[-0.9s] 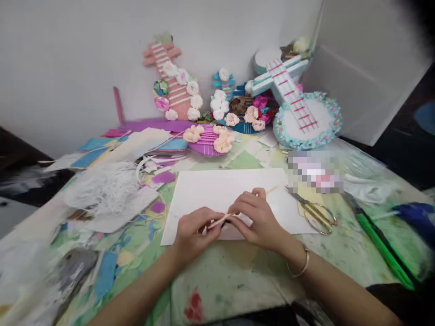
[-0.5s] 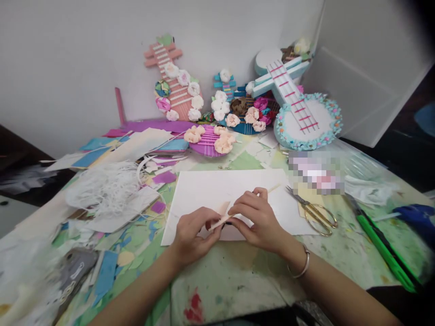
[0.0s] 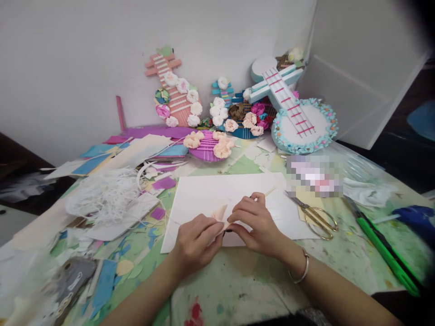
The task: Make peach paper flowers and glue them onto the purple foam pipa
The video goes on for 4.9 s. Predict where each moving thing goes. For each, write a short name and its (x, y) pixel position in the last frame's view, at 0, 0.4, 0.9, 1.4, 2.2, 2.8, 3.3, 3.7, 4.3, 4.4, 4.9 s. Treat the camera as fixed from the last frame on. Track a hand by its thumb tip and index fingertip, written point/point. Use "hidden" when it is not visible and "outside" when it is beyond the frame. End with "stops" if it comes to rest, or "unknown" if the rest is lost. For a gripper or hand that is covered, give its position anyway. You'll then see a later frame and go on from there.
peach paper flower: (220, 216) (225, 223) (225, 231) (220, 244) (214, 239) (214, 241) (212, 244) (206, 251) (215, 245) (218, 242) (219, 240)
thin wooden stick: (245, 211) (242, 214) (242, 215) (242, 214) (242, 212) (240, 217) (240, 216) (239, 220) (244, 218) (245, 216) (244, 220)
left hand: (218, 231)/(225, 227) (221, 233)/(226, 231) (223, 234)/(229, 233) (222, 227)/(222, 231) (223, 226)/(221, 223) (222, 226)/(219, 224) (223, 225)/(220, 222) (221, 223)/(220, 223) (224, 225)/(223, 221) (223, 222)/(222, 224) (222, 222)/(225, 221)
right hand: (231, 223)/(233, 225) (232, 223)/(233, 227) (234, 222)/(233, 226) (231, 219)/(230, 222) (229, 215)/(228, 218) (228, 217)/(226, 219) (230, 218)/(221, 214) (230, 220)/(218, 215) (231, 216)/(222, 211) (233, 213)/(224, 209) (234, 218)/(222, 214)

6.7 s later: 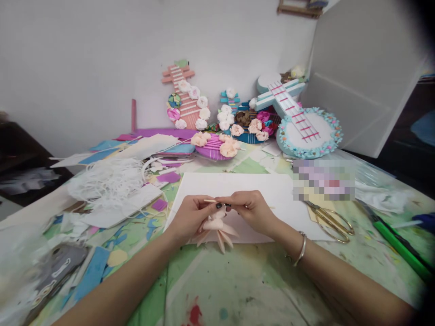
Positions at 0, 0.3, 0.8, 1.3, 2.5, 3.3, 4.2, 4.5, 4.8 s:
peach paper flower: (215, 226) (212, 222) (215, 225) (219, 227) (219, 228) (218, 225) (223, 222) stops
thin wooden stick: (239, 205) (236, 198) (238, 202) (239, 200) (242, 202) (245, 202) (250, 194) stops
left hand: (226, 205)/(226, 207) (222, 203)/(221, 205) (221, 203)/(223, 204) (219, 209)/(224, 208) (224, 210)/(228, 211) (222, 206)/(228, 206) (219, 201)/(227, 206) (221, 201)/(226, 209) (216, 196)/(226, 204)
right hand: (233, 203)/(215, 200) (228, 199)/(212, 197) (229, 201)/(217, 196) (231, 202)/(229, 207) (228, 204)/(235, 212) (229, 201)/(237, 210) (228, 198)/(238, 204) stops

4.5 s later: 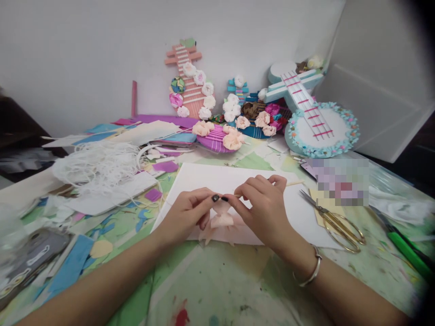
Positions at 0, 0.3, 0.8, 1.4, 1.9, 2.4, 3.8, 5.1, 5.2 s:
peach paper flower: (222, 220) (222, 218) (225, 218) (222, 218) (217, 222) (217, 224) (222, 197) (217, 218) (216, 217)
thin wooden stick: (256, 191) (256, 192) (254, 190) (249, 191) (244, 193) (245, 194) (249, 193) (233, 169) (229, 168)
left hand: (221, 196)/(225, 205) (215, 190)/(226, 200) (223, 203)/(229, 199) (220, 204)/(225, 201) (223, 206)/(220, 206) (221, 204)/(221, 210) (215, 206)/(220, 205) (218, 196)/(217, 201) (216, 195)/(216, 200)
right hand: (228, 192)/(239, 201) (227, 194)/(239, 200) (231, 193)/(238, 198) (229, 196)/(235, 201) (228, 198)/(233, 201) (226, 199)/(232, 201) (227, 198)/(232, 202) (224, 200)/(228, 207) (225, 198)/(229, 207)

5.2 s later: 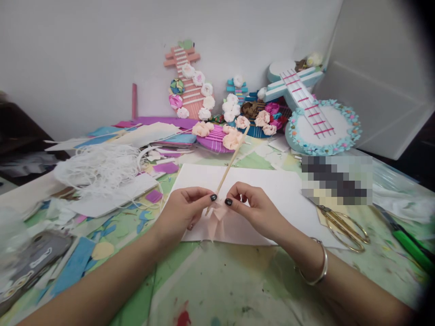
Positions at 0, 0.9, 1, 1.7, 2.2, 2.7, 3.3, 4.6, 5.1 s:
peach paper flower: (217, 217) (223, 221) (222, 220) (236, 235) (235, 234) (234, 234) (232, 234) (229, 229) (229, 230)
thin wooden stick: (228, 168) (229, 177) (228, 171) (249, 184) (250, 185) (250, 185) (249, 185) (244, 185) (243, 186)
left hand: (217, 196)/(216, 200) (221, 200)/(217, 204) (219, 198)/(216, 202) (233, 214)/(231, 221) (232, 214)/(232, 219) (230, 215)/(228, 218) (231, 217)/(228, 218) (229, 217)/(223, 214) (231, 219)/(221, 213)
right hand: (226, 199)/(230, 207) (226, 210)/(233, 212) (235, 199)/(238, 201) (242, 182)/(242, 185) (242, 183)/(243, 188) (244, 186)/(243, 188) (243, 185)/(241, 186) (240, 184)/(239, 182) (238, 184)/(237, 183)

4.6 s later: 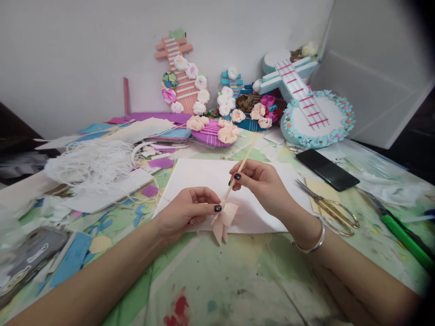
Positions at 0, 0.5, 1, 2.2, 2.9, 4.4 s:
peach paper flower: (224, 218) (223, 219) (221, 209) (222, 207) (222, 209) (224, 210)
thin wooden stick: (237, 175) (236, 176) (223, 161) (225, 169) (226, 168) (269, 152)
left hand: (223, 207)/(217, 204) (225, 208)/(216, 204) (217, 194)/(208, 193) (216, 196)/(209, 197) stops
right hand: (233, 173)/(232, 173) (231, 174)/(231, 173) (222, 190)/(225, 190) (223, 211)/(224, 206) (222, 202)/(224, 200) (261, 152)/(261, 160)

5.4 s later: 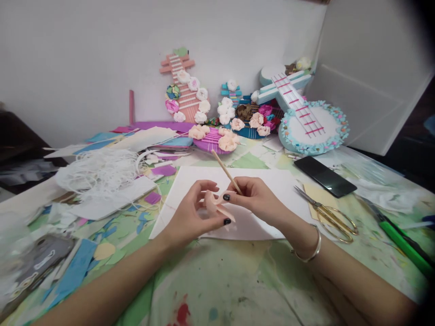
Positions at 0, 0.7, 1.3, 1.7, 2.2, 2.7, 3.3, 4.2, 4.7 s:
peach paper flower: (217, 209) (224, 217) (223, 213) (225, 212) (223, 215) (223, 217) (224, 216) (222, 211) (221, 209)
thin wooden stick: (231, 179) (229, 182) (223, 183) (228, 181) (225, 189) (221, 188) stops
left hand: (226, 218)/(219, 190) (218, 203)/(218, 209) (222, 208)/(216, 196) (223, 204)/(221, 190) (223, 207)/(215, 197) (223, 205)/(220, 198) (222, 203)/(219, 200) (225, 208)/(217, 206) (223, 206)/(213, 206)

